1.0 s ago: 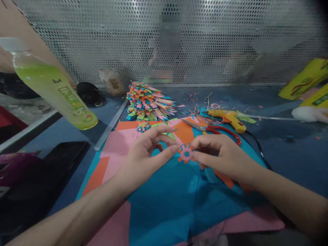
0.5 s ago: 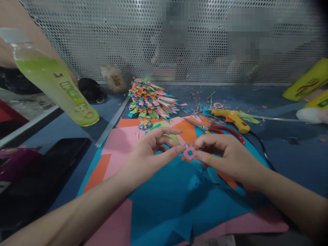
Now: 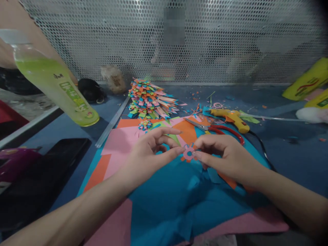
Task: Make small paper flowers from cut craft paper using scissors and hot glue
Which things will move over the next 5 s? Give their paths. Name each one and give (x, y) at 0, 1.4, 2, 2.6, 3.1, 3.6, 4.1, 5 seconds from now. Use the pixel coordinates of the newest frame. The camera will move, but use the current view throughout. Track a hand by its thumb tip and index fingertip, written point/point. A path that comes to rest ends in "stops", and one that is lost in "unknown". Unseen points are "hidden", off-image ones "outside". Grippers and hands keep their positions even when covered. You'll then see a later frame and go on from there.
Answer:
left hand: (182, 150)/(180, 135) (184, 149)/(180, 134) (180, 146)/(179, 135) (182, 147)/(180, 137) (182, 147)/(181, 139) (183, 149)/(182, 140) (181, 144)/(180, 137) (154, 120)/(154, 114)
right hand: (194, 155)/(195, 161) (193, 154)/(195, 160) (194, 154)/(198, 160) (194, 156)/(196, 161) (194, 156)/(198, 160) (195, 156)/(197, 161) (193, 152)/(197, 158) (193, 148)/(198, 154)

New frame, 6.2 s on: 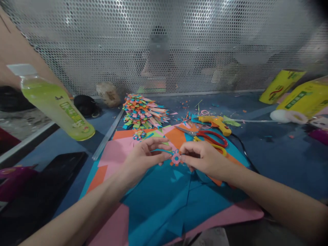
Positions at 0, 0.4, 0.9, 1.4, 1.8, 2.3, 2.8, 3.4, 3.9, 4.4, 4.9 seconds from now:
small pink paper flower with blue center and orange petals: (176, 159) (177, 158) (177, 155) (177, 152) (173, 148) (167, 145) hidden hidden (173, 162) stops
left hand: (173, 155)/(171, 141) (172, 153)/(168, 141) (173, 151)/(170, 142) (177, 161)/(171, 141) (172, 154)/(166, 138) (167, 148)/(161, 135) (178, 161)/(177, 148) (169, 167)/(186, 155) (161, 150)/(163, 128) (174, 164)/(186, 146) (173, 163)/(184, 140)
right hand: (180, 158)/(184, 164) (180, 158)/(183, 163) (180, 156)/(184, 161) (180, 153)/(184, 158) (176, 164)/(179, 165) (178, 154)/(180, 149) (176, 161)/(178, 148) (175, 160)/(177, 149) (179, 156)/(177, 146) (179, 162)/(177, 148) (178, 164)/(174, 149)

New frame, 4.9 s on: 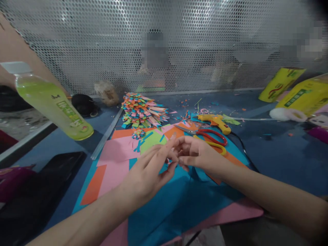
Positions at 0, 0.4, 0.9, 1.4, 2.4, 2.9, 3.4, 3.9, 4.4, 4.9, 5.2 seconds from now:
left hand: (172, 162)/(183, 139) (164, 155)/(161, 122) (170, 164)/(183, 144) (167, 161)/(178, 143) (172, 169)/(187, 151) (168, 164)/(175, 143) (172, 180)/(192, 168) (172, 186)/(196, 169) (168, 180)/(189, 167) (165, 167)/(179, 148) (163, 153)/(170, 127)
right hand: (178, 163)/(173, 148) (174, 160)/(174, 146) (178, 161)/(175, 147) (175, 160)/(173, 148) (180, 162)/(174, 148) (177, 162)/(174, 147) (181, 169)/(171, 153) (184, 172)/(170, 154) (183, 172)/(170, 154) (187, 162)/(174, 146) (189, 159)/(175, 145)

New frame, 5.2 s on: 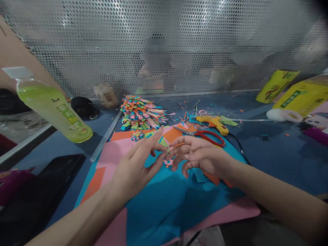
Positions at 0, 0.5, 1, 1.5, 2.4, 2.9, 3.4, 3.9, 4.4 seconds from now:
left hand: (162, 154)/(167, 129) (165, 153)/(161, 129) (165, 146)/(157, 126) (160, 143)/(149, 123) (155, 138)/(145, 119) (160, 144)/(152, 123) (154, 145)/(143, 119) (157, 142)/(146, 118) (171, 156)/(168, 132)
right hand: (186, 160)/(173, 147) (184, 163)/(173, 148) (183, 162)/(170, 150) (183, 171)/(161, 145) (185, 164)/(167, 146) (185, 165)/(166, 144) (180, 183)/(160, 145) (181, 161)/(167, 140) (175, 152)/(173, 159)

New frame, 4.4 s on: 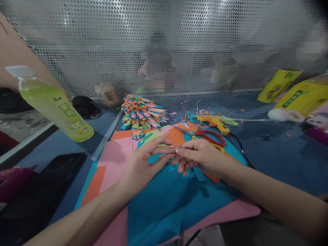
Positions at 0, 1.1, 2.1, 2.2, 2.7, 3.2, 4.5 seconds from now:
small pink paper flower with blue center and orange petals: hidden (177, 155) hidden hidden (155, 159) (152, 160) (158, 157)
left hand: (171, 155)/(169, 131) (179, 168)/(181, 145) (172, 145)/(169, 130) (174, 146)/(170, 132) (166, 137)/(158, 126) (163, 135)/(158, 129) (164, 137)/(161, 133)
right hand: (175, 151)/(174, 158) (186, 147)/(181, 149) (163, 166)/(162, 158) (162, 166)/(163, 163) (172, 171)/(168, 168) (170, 163)/(161, 163) (190, 132)/(189, 126)

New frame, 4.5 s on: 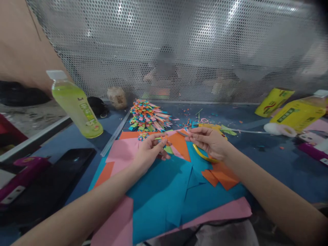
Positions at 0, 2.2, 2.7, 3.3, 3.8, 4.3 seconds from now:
small pink paper flower with blue center and orange petals: (163, 156) (163, 156) (163, 157) (163, 158) (168, 156) (172, 156)
left hand: (170, 140)/(167, 137) (170, 140)/(166, 138) (170, 140)/(168, 138) (170, 141)/(168, 138) (173, 144)/(170, 136) (167, 154)/(174, 150)
right hand: (193, 137)/(192, 132) (293, 200)/(289, 191) unknown

